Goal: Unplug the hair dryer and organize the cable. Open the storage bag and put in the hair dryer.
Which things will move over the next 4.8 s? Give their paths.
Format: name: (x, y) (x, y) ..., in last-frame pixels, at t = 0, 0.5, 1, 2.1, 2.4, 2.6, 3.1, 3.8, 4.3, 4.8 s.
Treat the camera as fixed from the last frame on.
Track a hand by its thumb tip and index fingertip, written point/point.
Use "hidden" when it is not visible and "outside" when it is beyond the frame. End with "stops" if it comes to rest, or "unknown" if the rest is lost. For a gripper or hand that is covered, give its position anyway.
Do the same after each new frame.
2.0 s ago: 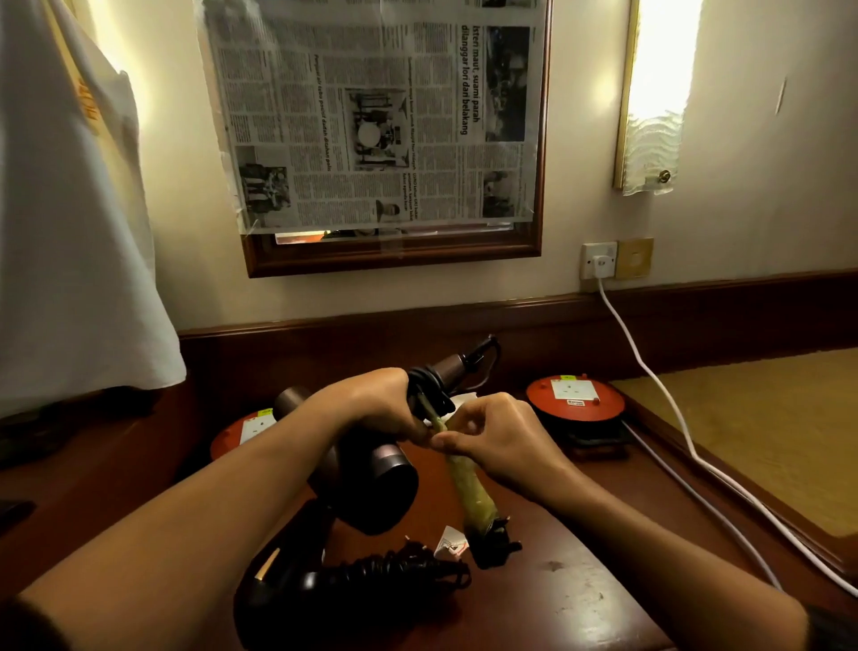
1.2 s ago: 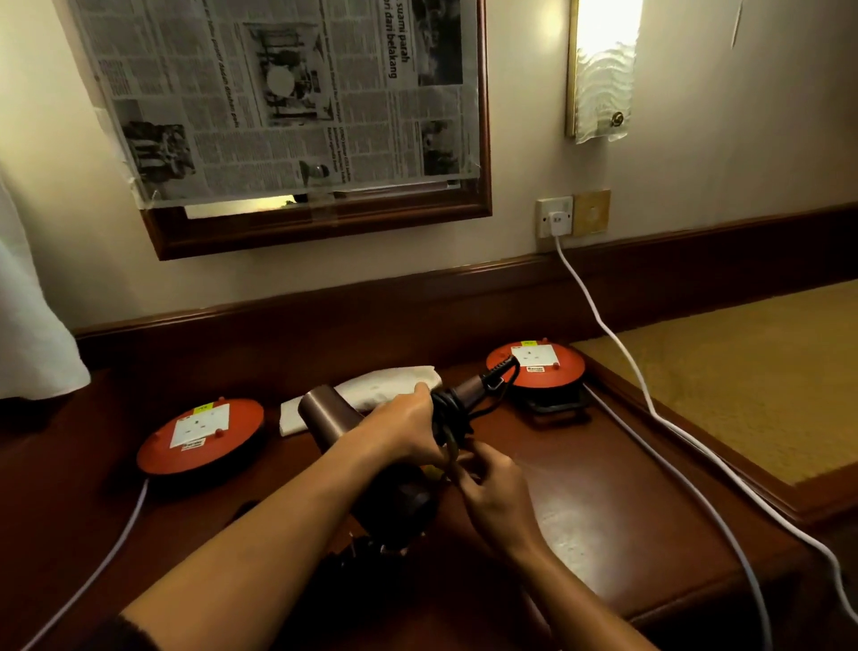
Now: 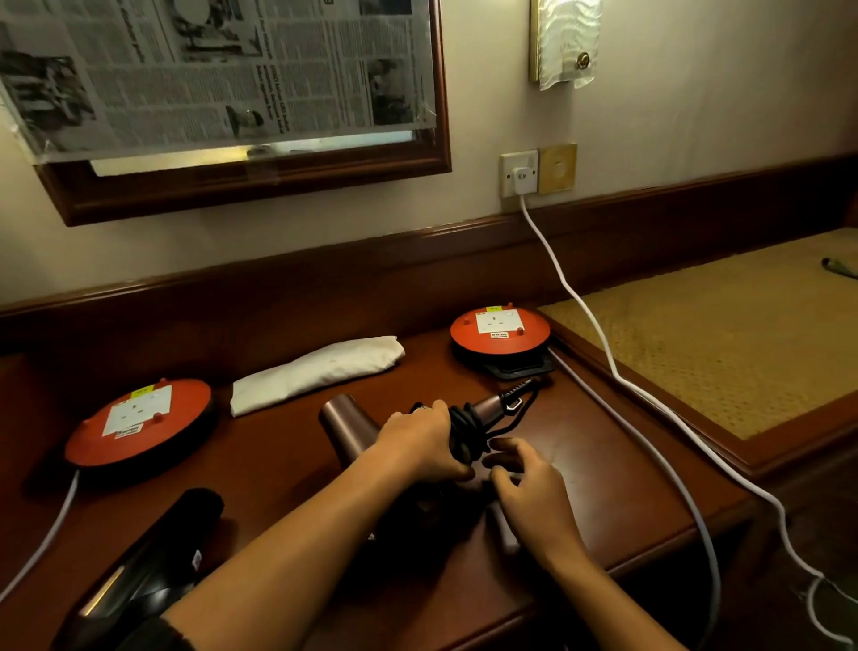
metallic brown hair dryer with cord: (418, 493) (420, 482) (438, 478) (420, 466) stops
white storage bag with orange drawstring: (318, 372) (318, 372) (318, 372) (318, 372) (318, 372) (318, 372) (318, 372) (256, 352) (223, 374) (256, 383)
left hand: (471, 465)/(446, 425) (480, 456)/(454, 417) (494, 450)/(463, 412) (383, 407)/(388, 399) (337, 385)/(343, 380) (320, 379)/(324, 377) (300, 383)/(296, 369) (277, 382)/(288, 385) (266, 370)/(267, 366) (281, 453)/(277, 434)
right hand: (497, 466)/(486, 441) (495, 464)/(485, 440) (510, 438)/(502, 419) (514, 402)/(510, 392) (457, 324)/(455, 320) (438, 317)/(435, 314) (379, 340)/(379, 335) (364, 362)/(367, 369) (346, 349)/(349, 348) (376, 423)/(367, 402)

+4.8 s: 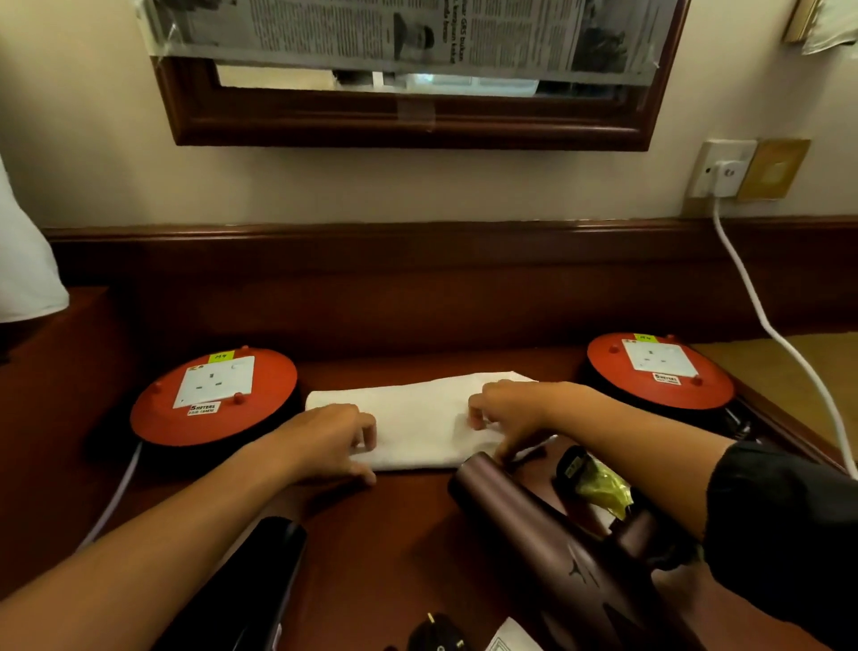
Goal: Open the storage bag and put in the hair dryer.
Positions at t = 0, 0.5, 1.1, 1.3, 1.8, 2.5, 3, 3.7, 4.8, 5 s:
white storage bag with orange drawstring: (420, 420) (423, 375) (430, 395) (428, 395) (397, 426) (389, 475) (396, 478) (404, 464) (406, 457) (416, 469)
left hand: (375, 476)/(371, 448) (360, 323)/(356, 287) (417, 410)/(417, 397) (404, 376)/(406, 363) (400, 344)/(387, 350) (315, 394)/(308, 383) (271, 392)/(284, 392) (281, 386)/(255, 389) (226, 424)/(238, 433) (244, 424)/(265, 438)
right hand: (497, 462)/(483, 429) (478, 301)/(470, 287) (457, 405)/(465, 398) (455, 365)/(457, 359) (407, 349)/(410, 331) (450, 368)/(457, 361) (514, 373)/(504, 361) (498, 381)/(512, 391) (559, 356)/(548, 360) (554, 387)/(543, 394)

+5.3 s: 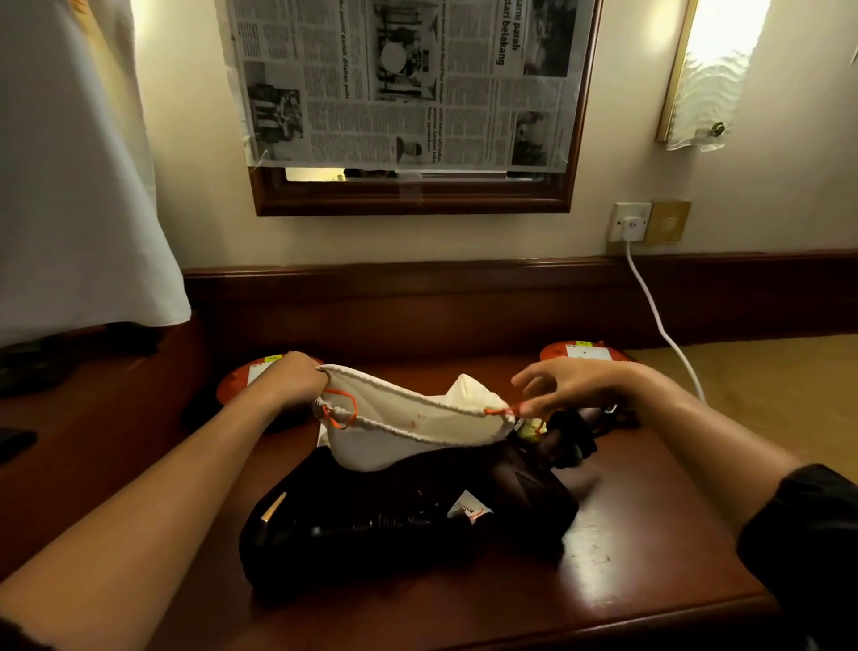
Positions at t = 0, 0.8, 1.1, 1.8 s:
metallic brown hair dryer with cord: (532, 472) (538, 483) (536, 479) (571, 422)
white storage bag with orange drawstring: (409, 419) (418, 430) (416, 430) (428, 435)
left hand: (309, 382)/(309, 391) (339, 385)/(342, 399) (345, 384)/(346, 398) (381, 381)/(368, 397)
right hand: (518, 414)/(513, 384) (573, 481)/(531, 443) (572, 474)/(533, 443) (632, 459)/(607, 446)

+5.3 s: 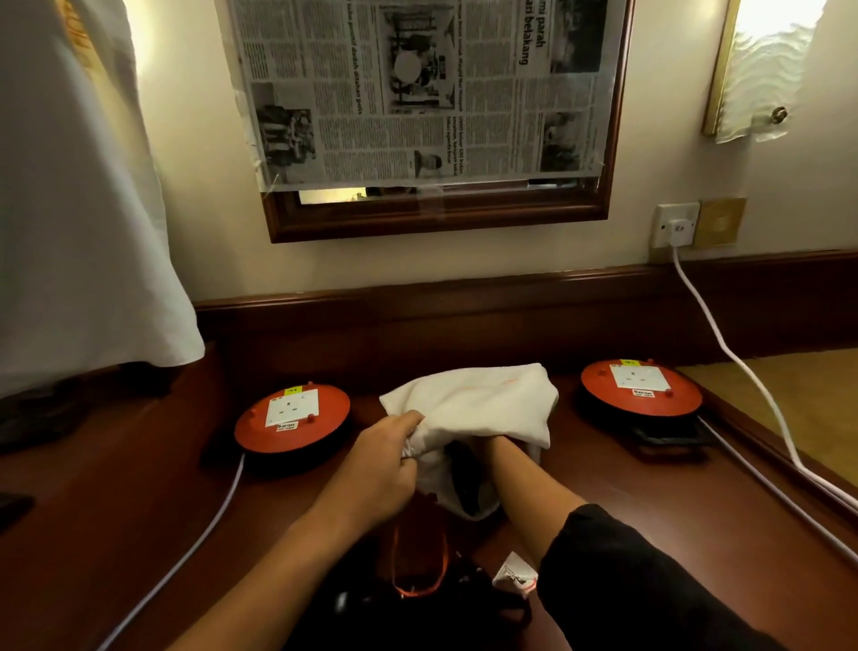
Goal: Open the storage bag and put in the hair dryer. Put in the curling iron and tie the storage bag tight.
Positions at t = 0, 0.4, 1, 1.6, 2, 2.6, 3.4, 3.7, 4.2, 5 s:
black hair dryer with wrapped cord: (369, 604) (369, 604) (369, 604) (369, 604) (369, 604) (364, 615) (448, 590) (548, 550) (563, 574) (556, 476)
white storage bag with orange drawstring: (472, 416) (461, 421) (469, 443) (486, 457) (491, 464) (489, 461) (492, 457) (454, 464) (495, 449) (473, 440)
left hand: (405, 454)/(430, 431) (383, 448)/(408, 433) (383, 496)/(393, 480) (397, 487)/(404, 471) (405, 452)/(411, 452) (407, 439)/(404, 458) (407, 428)/(396, 454) (416, 453)/(411, 463) (470, 459)/(428, 495) (450, 505)/(439, 503)

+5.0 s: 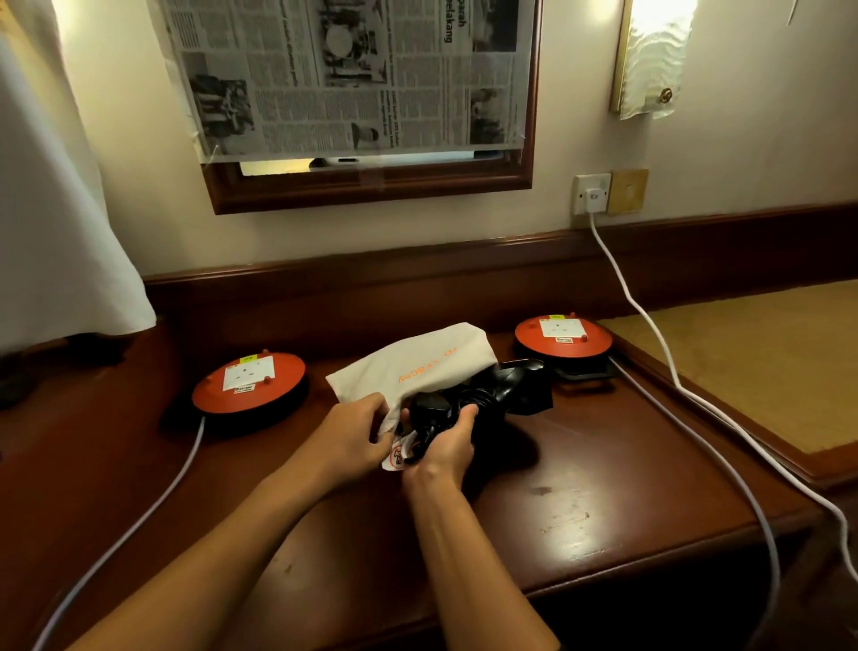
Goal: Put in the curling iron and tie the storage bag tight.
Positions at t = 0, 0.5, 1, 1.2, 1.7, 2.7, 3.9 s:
black hair dryer with wrapped cord: (480, 399) (477, 418) (446, 398) (442, 390) (478, 385) (430, 462) (483, 378)
white storage bag with orange drawstring: (410, 375) (412, 371) (416, 383) (409, 376) (417, 395) (439, 385) (407, 391)
left hand: (392, 429)/(383, 428) (397, 380)/(384, 391) (380, 338)/(375, 362) (370, 337)/(365, 348) (393, 357)/(381, 353) (431, 353)/(463, 340) (416, 359)/(441, 335)
right hand: (461, 395)/(437, 404) (471, 461)/(418, 477) (479, 463)/(468, 440) (482, 449)/(471, 428) (513, 453)/(503, 420) (509, 494)/(481, 446) (479, 403)/(448, 404)

